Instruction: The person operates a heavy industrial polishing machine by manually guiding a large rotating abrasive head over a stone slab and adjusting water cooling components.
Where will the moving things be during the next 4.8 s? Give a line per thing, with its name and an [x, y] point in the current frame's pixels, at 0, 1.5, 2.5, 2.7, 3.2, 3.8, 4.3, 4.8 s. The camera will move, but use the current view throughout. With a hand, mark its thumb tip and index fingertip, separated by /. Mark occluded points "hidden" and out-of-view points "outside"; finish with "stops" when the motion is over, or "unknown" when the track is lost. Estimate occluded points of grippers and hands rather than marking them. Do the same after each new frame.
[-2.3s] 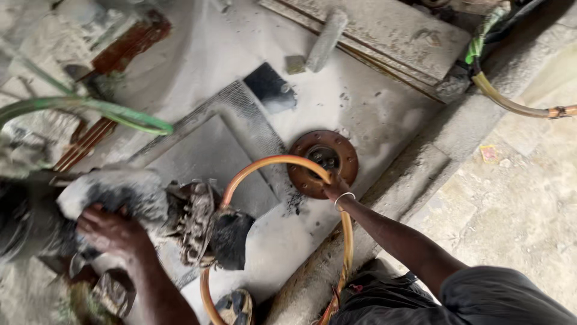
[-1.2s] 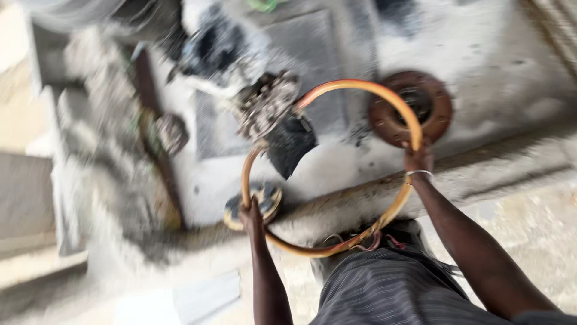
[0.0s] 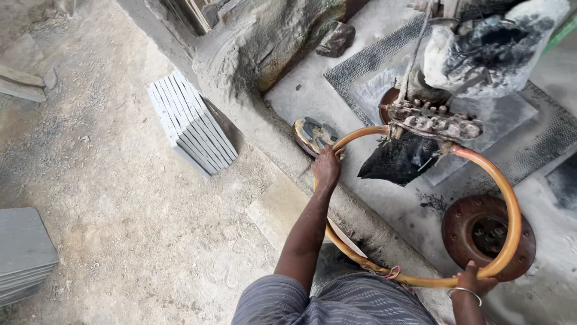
polishing machine head with orange ring handle: [435, 122] [418, 118] [459, 157] [457, 170] [480, 181] [494, 180] [448, 154] [478, 152]
left hand: [339, 153]/[329, 154] [325, 130]/[313, 136] [359, 195]/[350, 195] [361, 208]/[353, 207] [382, 231]/[374, 223] [388, 226]/[381, 217] [481, 122]/[480, 102] [503, 90]/[503, 74]
right hand: [475, 256]/[494, 267] [435, 263]/[440, 272] [509, 308]/[520, 324] [515, 320]/outside outside outside [500, 306]/[525, 319] [487, 305]/[512, 317]

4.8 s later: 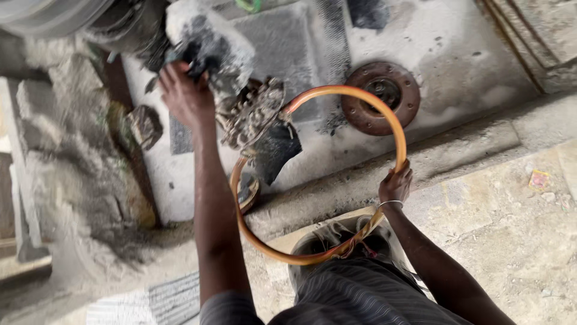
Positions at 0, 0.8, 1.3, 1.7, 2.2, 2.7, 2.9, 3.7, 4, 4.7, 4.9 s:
polishing machine head with orange ring handle: [253, 114] [273, 139] [269, 67] [264, 61] [274, 86] [268, 107] [275, 97] [291, 78] [289, 88] [272, 95] [274, 90]
left hand: [201, 69]/[181, 67] [217, 103]/[186, 108] [254, 131]/[223, 142] [266, 149]/[264, 148] [256, 169]/[254, 179] [256, 187]/[253, 197] [263, 180]/[261, 192] [258, 32]/[237, 12] [240, 36]/[223, 13] [233, 92]/[220, 92] [263, 143]/[257, 155]
right hand: [389, 170]/[406, 159] [396, 185]/[402, 173] [416, 91]/[424, 84] [413, 102]/[418, 93] [417, 134]/[430, 126] [403, 137]/[413, 132] [409, 129]/[421, 122] [416, 119]/[431, 114] [416, 121]/[431, 118] [420, 117]/[435, 110] [417, 116]/[432, 109]

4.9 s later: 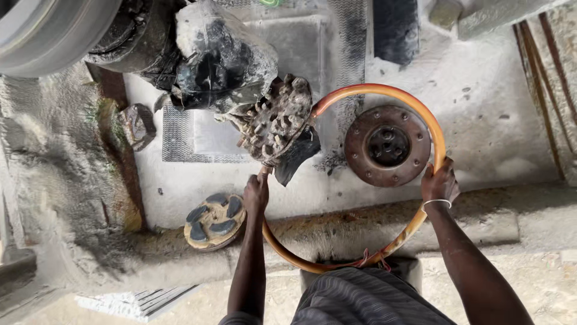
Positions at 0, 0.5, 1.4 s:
polishing machine head with orange ring handle: [280, 119] [282, 101] [261, 145]
left hand: [263, 171]/[257, 182] [280, 160]/[276, 167] [260, 204]/[255, 215]
right hand: [428, 163]/[444, 158] [441, 168]/[456, 158] [435, 243]/[443, 232]

